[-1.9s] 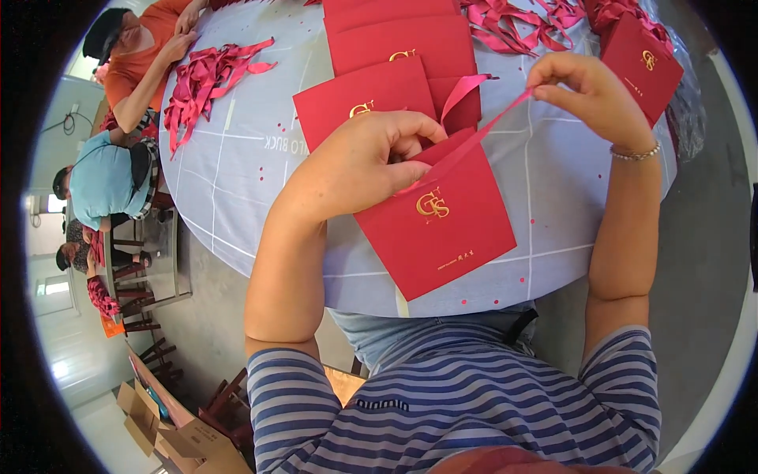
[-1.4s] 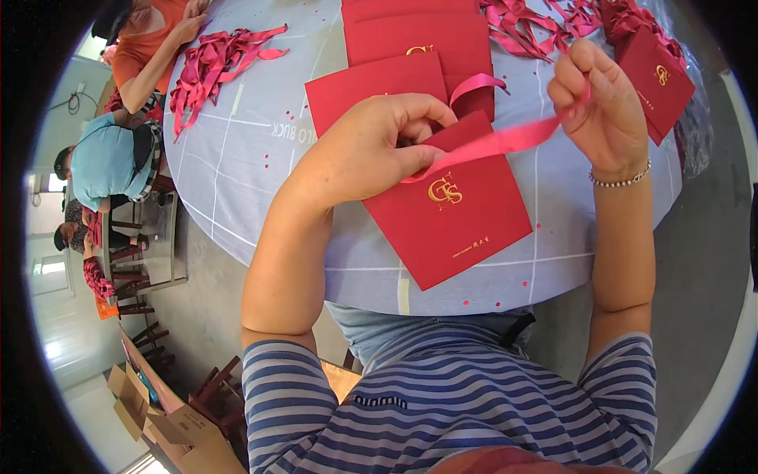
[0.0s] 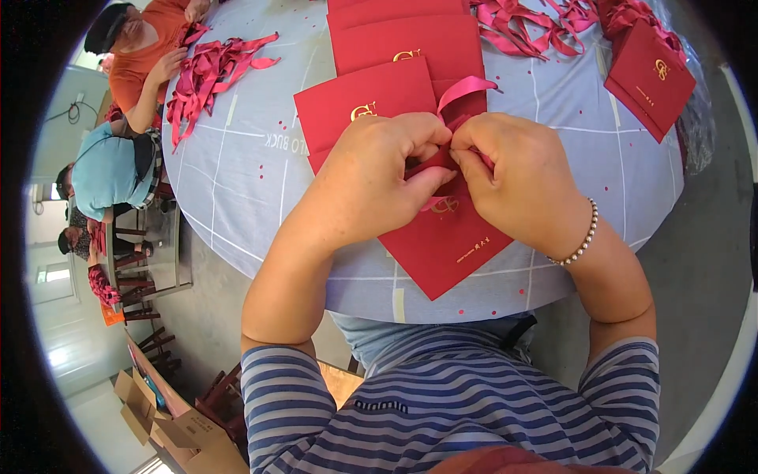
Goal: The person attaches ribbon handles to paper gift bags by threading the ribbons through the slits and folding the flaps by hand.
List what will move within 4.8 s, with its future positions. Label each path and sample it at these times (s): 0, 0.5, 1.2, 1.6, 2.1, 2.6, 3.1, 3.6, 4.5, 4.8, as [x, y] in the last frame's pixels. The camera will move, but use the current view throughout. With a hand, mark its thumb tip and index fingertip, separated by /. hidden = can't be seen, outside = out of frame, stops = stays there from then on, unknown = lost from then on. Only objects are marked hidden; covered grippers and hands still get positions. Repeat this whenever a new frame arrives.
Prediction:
red paper gift bag with gold logo: [445, 218] [446, 219] [447, 261] [457, 259] [472, 240] [472, 229] [478, 231] [477, 228] [615, 71] [663, 90]
pink satin ribbon: [444, 203] [478, 202] [471, 253] [461, 186] [478, 170] [481, 159] [472, 159] [477, 167] hidden hidden
left hand: [431, 177]/[443, 149] [436, 179]/[445, 150] [436, 206]/[449, 192] [378, 137]/[373, 125] [403, 221]/[420, 203] [400, 198]/[415, 190] [435, 151]/[433, 142] [464, 199]/[454, 186] [375, 94]/[372, 74] [378, 106]/[354, 71]
right hand: [464, 148]/[466, 145] [475, 165]/[469, 133] [476, 216]/[484, 192] [498, 212]/[512, 193] [508, 186]/[521, 170] [506, 166]/[517, 160] [494, 163]/[503, 156] [468, 134]/[473, 131] [656, 53]/[648, 48] [690, 74]/[705, 79]

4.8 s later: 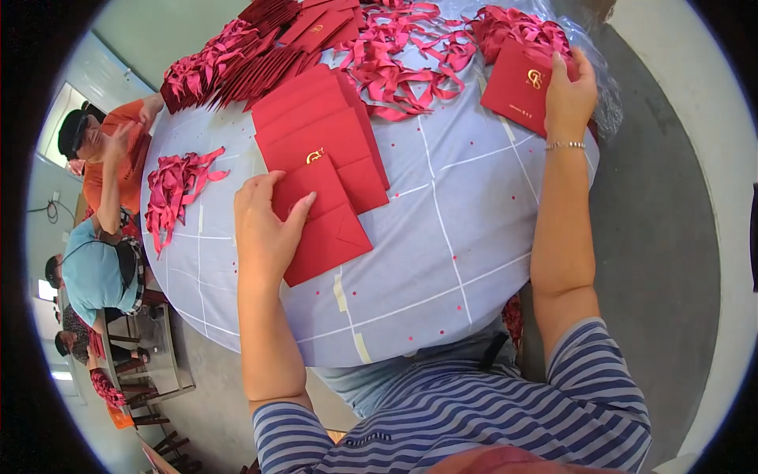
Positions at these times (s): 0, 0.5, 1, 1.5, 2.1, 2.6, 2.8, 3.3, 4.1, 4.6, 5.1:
red paper gift bag with gold logo: [315, 222] [315, 222] [315, 222] [315, 222] [315, 222] [310, 240] [311, 242] [310, 242] [313, 229] [316, 234] [331, 240]
left hand: [306, 198]/[282, 175] [324, 200]/[294, 176] [328, 202]/[299, 176] [324, 205]/[297, 179] [323, 201]/[297, 178] [319, 202]/[296, 176] [308, 205]/[287, 180] [313, 211]/[298, 184] [315, 206]/[299, 177] [320, 203]/[314, 183] [328, 206]/[317, 186]
right hand: [561, 53]/[578, 47] outside/[576, 462] outside [472, 423]/[466, 373] [587, 442]/[574, 399] [354, 89]/[345, 56] [320, 168]/[312, 147] [328, 192]/[320, 173] [341, 170]/[337, 156] [347, 168]/[344, 155] [347, 166]/[347, 156]

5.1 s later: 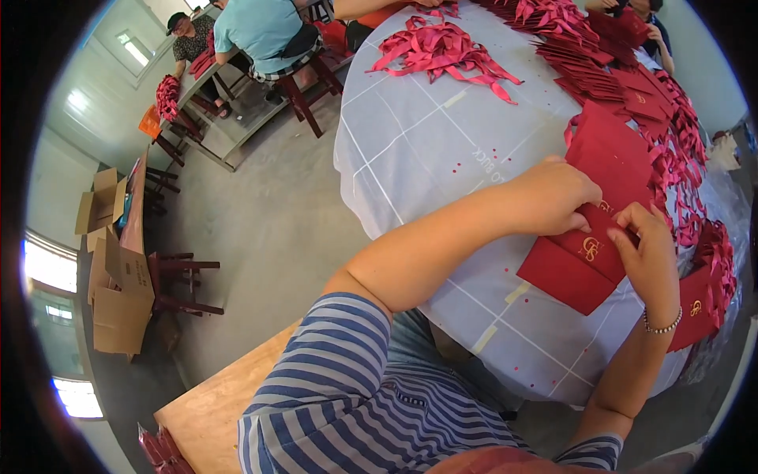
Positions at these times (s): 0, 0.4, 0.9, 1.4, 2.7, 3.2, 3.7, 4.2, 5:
red paper gift bag with gold logo: [578, 258] [574, 251] [569, 254] [569, 253] [569, 254] [578, 264] [579, 264] [579, 271] [577, 276]
pink satin ribbon: hidden hidden [645, 216] [678, 251] [673, 231] [659, 267] stops
left hand: [579, 228]/[587, 208] [575, 216]/[576, 194] [573, 219]/[572, 197] [574, 220]/[571, 196] [572, 223]/[569, 198] [575, 231]/[585, 204] [574, 231]/[590, 207] [577, 241]/[590, 216] [585, 227]/[590, 220]
right hand: [620, 228]/[628, 225] [663, 232]/[665, 230] [647, 228]/[652, 227] [703, 234]/[697, 236] [650, 235]/[645, 219] [595, 240]/[596, 234] [606, 235]/[611, 222] [603, 239]/[604, 233] [596, 250]/[599, 237]

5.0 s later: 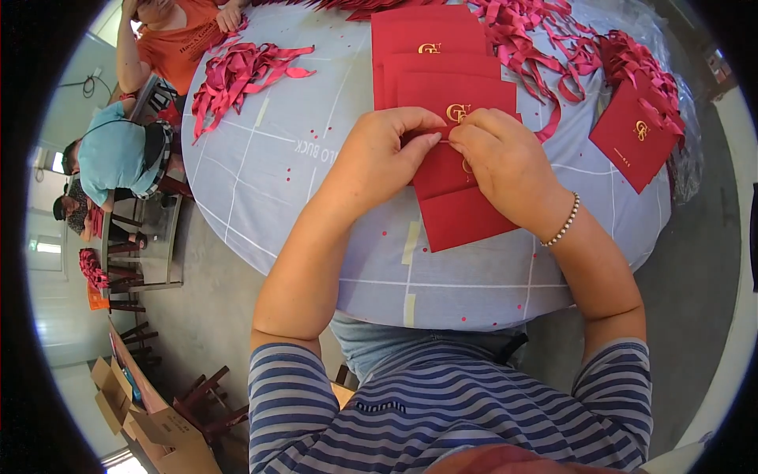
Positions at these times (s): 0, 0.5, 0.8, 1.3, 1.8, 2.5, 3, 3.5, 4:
red paper gift bag with gold logo: [468, 191] [465, 193] [467, 194] [472, 191] [487, 196] [490, 203] [497, 202] [497, 213] [469, 173]
pink satin ribbon: [551, 122] [549, 122] [549, 124] [541, 119] [558, 113] [551, 115] [490, 169] [489, 178] [489, 120]
left hand: [436, 140]/[441, 129] [435, 141]/[441, 133] [438, 143]/[445, 133] [434, 140]/[441, 127] [448, 169]/[459, 137] [458, 172]/[462, 141] [464, 169]/[480, 144] [466, 184]/[479, 163] [423, 149]/[425, 110]
right hand: [466, 154]/[459, 140] [457, 144]/[458, 137] [458, 145]/[460, 139] [459, 151]/[456, 142] [474, 162]/[477, 137] [468, 161]/[476, 143] [478, 148]/[471, 145] [465, 143]/[466, 139] [519, 92]/[519, 87]

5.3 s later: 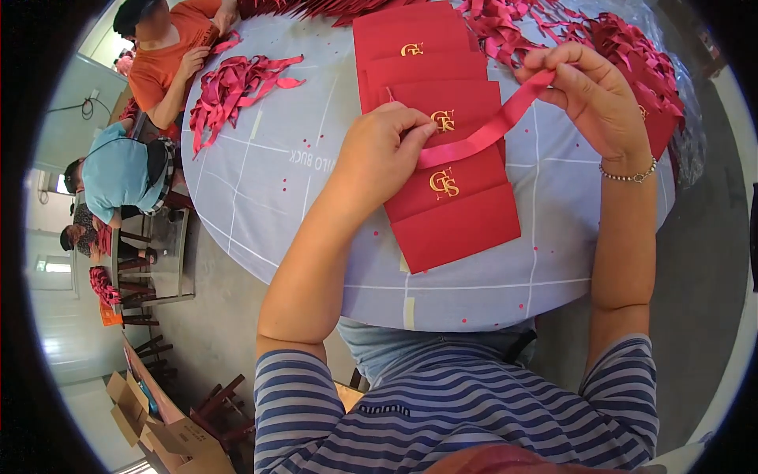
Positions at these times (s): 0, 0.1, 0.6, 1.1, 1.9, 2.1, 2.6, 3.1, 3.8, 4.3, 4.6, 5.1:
red paper gift bag with gold logo: [450, 204] [450, 206] [452, 219] [446, 224] [445, 212] [449, 222] [454, 243] [451, 246] [448, 229] [472, 235] [497, 271] [481, 256]
pink satin ribbon: [488, 134] [493, 140] [471, 187] [462, 194] [460, 185] [475, 205] [497, 234] [467, 233] [448, 211] [482, 221] [499, 270] [498, 245]
left hand: [426, 132]/[425, 124] [425, 132]/[424, 127] [439, 173]/[430, 149] [434, 165]/[426, 158] [426, 153]/[423, 151] [443, 170]/[438, 165] [458, 213]/[462, 205] [448, 199]/[442, 190] [434, 171]/[440, 168] [451, 203]/[451, 194] [469, 262]/[471, 246] [463, 224]/[466, 214]
right hand: [565, 65]/[543, 55] [570, 64]/[548, 52] [497, 138]/[492, 138] [472, 155]/[479, 151] [466, 157]/[464, 128] [482, 170]/[481, 142] [486, 196]/[492, 198] [477, 113]/[476, 124] [474, 223]/[469, 190] [500, 133]/[487, 111] [454, 156]/[420, 160] [447, 151]/[446, 167]

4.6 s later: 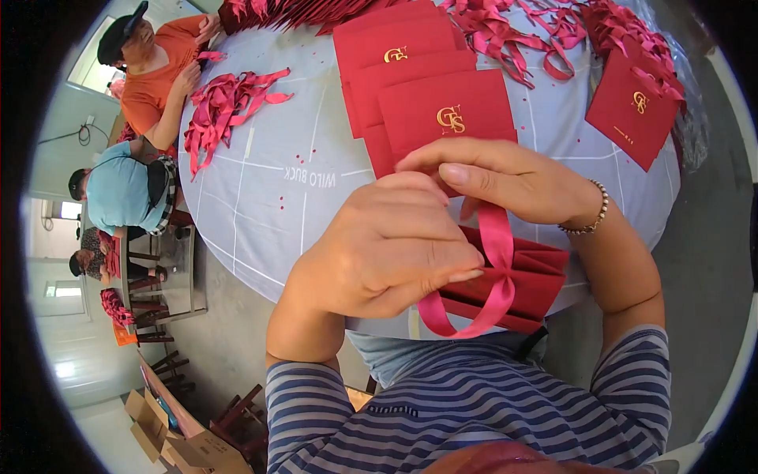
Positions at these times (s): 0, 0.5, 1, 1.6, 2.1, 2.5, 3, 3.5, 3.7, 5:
red paper gift bag with gold logo: [497, 281] [482, 265] [479, 268] [474, 206] [480, 212] [480, 212] [478, 220] [472, 195] [468, 193] [469, 202]
pink satin ribbon: [497, 284] [497, 255] [499, 150] [481, 141] stops
pink satin ribbon: hidden hidden hidden [518, 69] [511, 46] [549, 30] [518, 104] [510, 89] [515, 96] [522, 101]
left hand: [465, 279]/[467, 262] [459, 238]/[461, 227] [459, 242]/[463, 226] [356, 118]/[357, 107] [440, 195]/[437, 150] [446, 193]/[438, 146] [440, 192]/[437, 165] [431, 184]/[424, 161] [421, 172]/[416, 155] [426, 177]/[424, 159]
right hand: [445, 168]/[410, 173] [438, 160]/[440, 175] [482, 90]/[479, 102] [525, 82]/[534, 75] [541, 56]/[528, 47] [624, 34]/[608, 12] [469, 185]/[464, 165] [466, 155]/[468, 143] [460, 164]/[452, 148] [453, 172]/[450, 164]

